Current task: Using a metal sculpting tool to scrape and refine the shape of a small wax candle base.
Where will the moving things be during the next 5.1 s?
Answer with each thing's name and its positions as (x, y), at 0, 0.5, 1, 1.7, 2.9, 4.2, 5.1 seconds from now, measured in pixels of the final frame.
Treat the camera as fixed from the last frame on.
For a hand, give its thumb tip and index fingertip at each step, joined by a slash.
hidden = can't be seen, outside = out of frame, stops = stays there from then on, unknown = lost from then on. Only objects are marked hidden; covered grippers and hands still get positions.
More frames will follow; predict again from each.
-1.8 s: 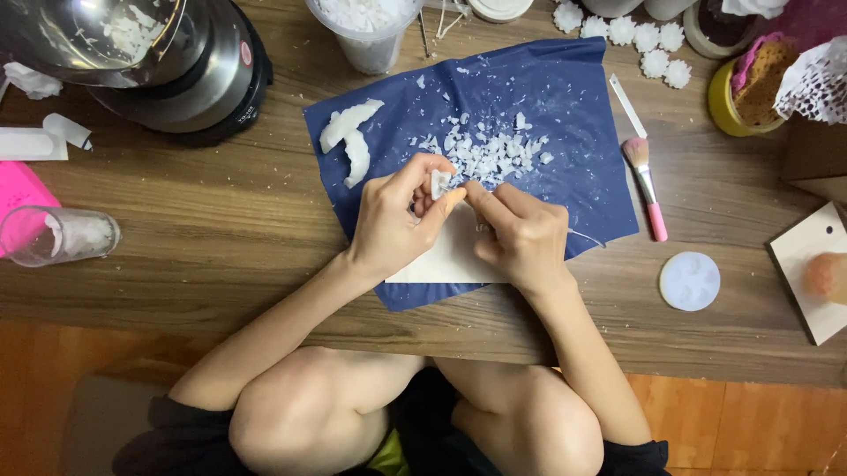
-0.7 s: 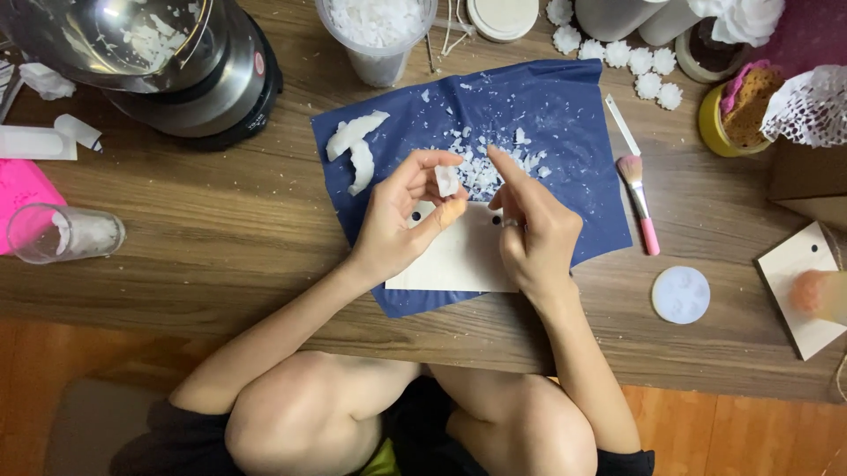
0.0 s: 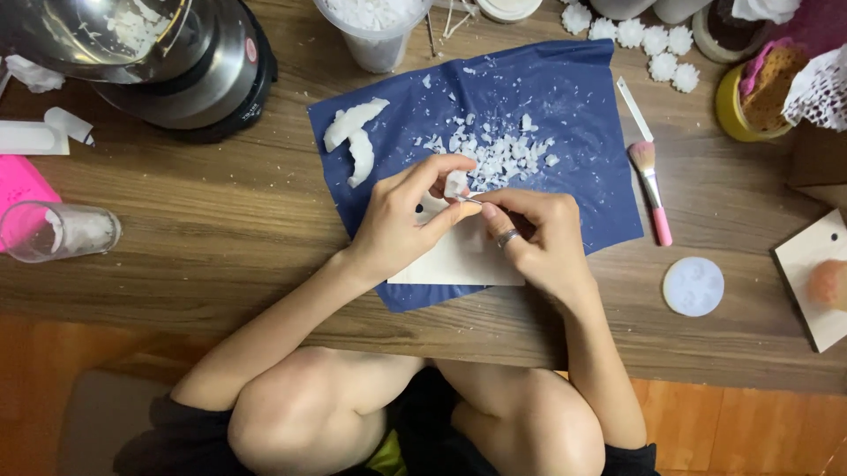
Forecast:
left hand: (469, 200)/(474, 159) (469, 202)/(483, 175) (466, 204)/(469, 180) (451, 185)/(455, 169) (471, 206)/(488, 176) (475, 202)/(479, 168) (472, 200)/(485, 165)
right hand: (483, 203)/(467, 210) (487, 203)/(472, 203) (485, 204)/(476, 198) (495, 186)/(489, 180) (479, 201)/(473, 212) (479, 205)/(466, 206) (476, 211)/(464, 208)

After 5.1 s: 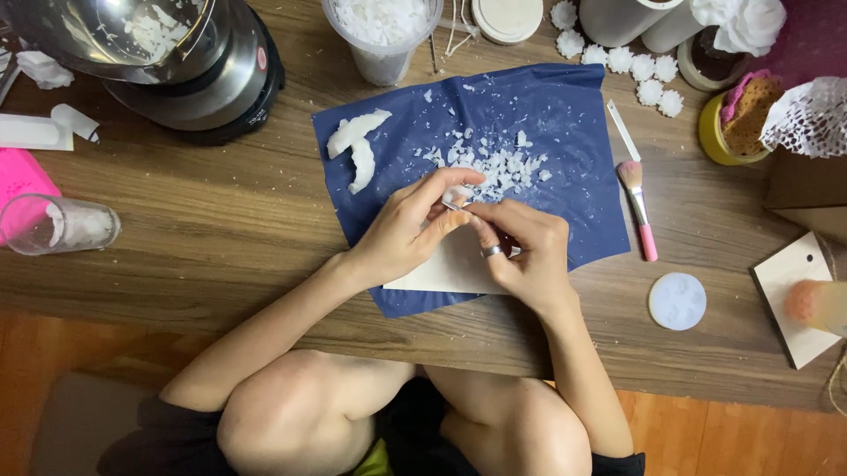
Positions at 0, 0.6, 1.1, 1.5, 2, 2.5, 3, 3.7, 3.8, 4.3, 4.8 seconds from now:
small white wax piece: (454, 197) (451, 196) (448, 198) (447, 199) (414, 167) (434, 171) (446, 209) (448, 213) (449, 212) (451, 222) (451, 222)
thin metal sculpting tool: (510, 233) (522, 228) (513, 228) (515, 219) (523, 206) (521, 208) (511, 237) (508, 230) (508, 230) (513, 241) (513, 241)
left hand: (467, 209)/(481, 175) (463, 206)/(473, 187) (463, 204)/(477, 183) (463, 203)/(470, 188) (440, 176)/(446, 151) (452, 180)/(458, 152) (472, 234)/(477, 181) (470, 222)/(471, 207) (473, 226)/(470, 205) (470, 246)/(479, 202) (470, 243)/(478, 201)
right hand: (471, 219)/(460, 216) (493, 224)/(470, 222) (474, 215)/(463, 225) (467, 214)/(464, 215) (502, 186)/(496, 185) (495, 192)/(490, 192) (480, 225)/(484, 256) (474, 220)/(474, 239) (474, 221)/(474, 241) (479, 236)/(483, 261) (480, 236)/(483, 261)

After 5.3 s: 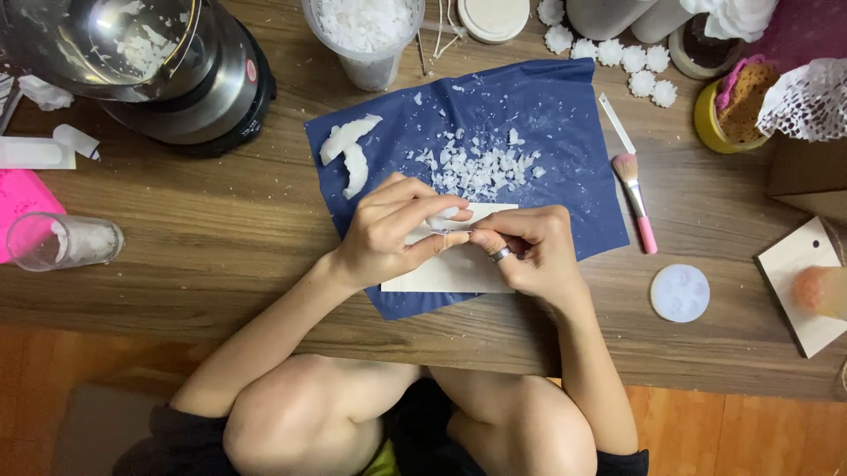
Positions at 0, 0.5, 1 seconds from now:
left hand: (468, 232)/(466, 204) (465, 228)/(463, 205) (459, 216)/(456, 209)

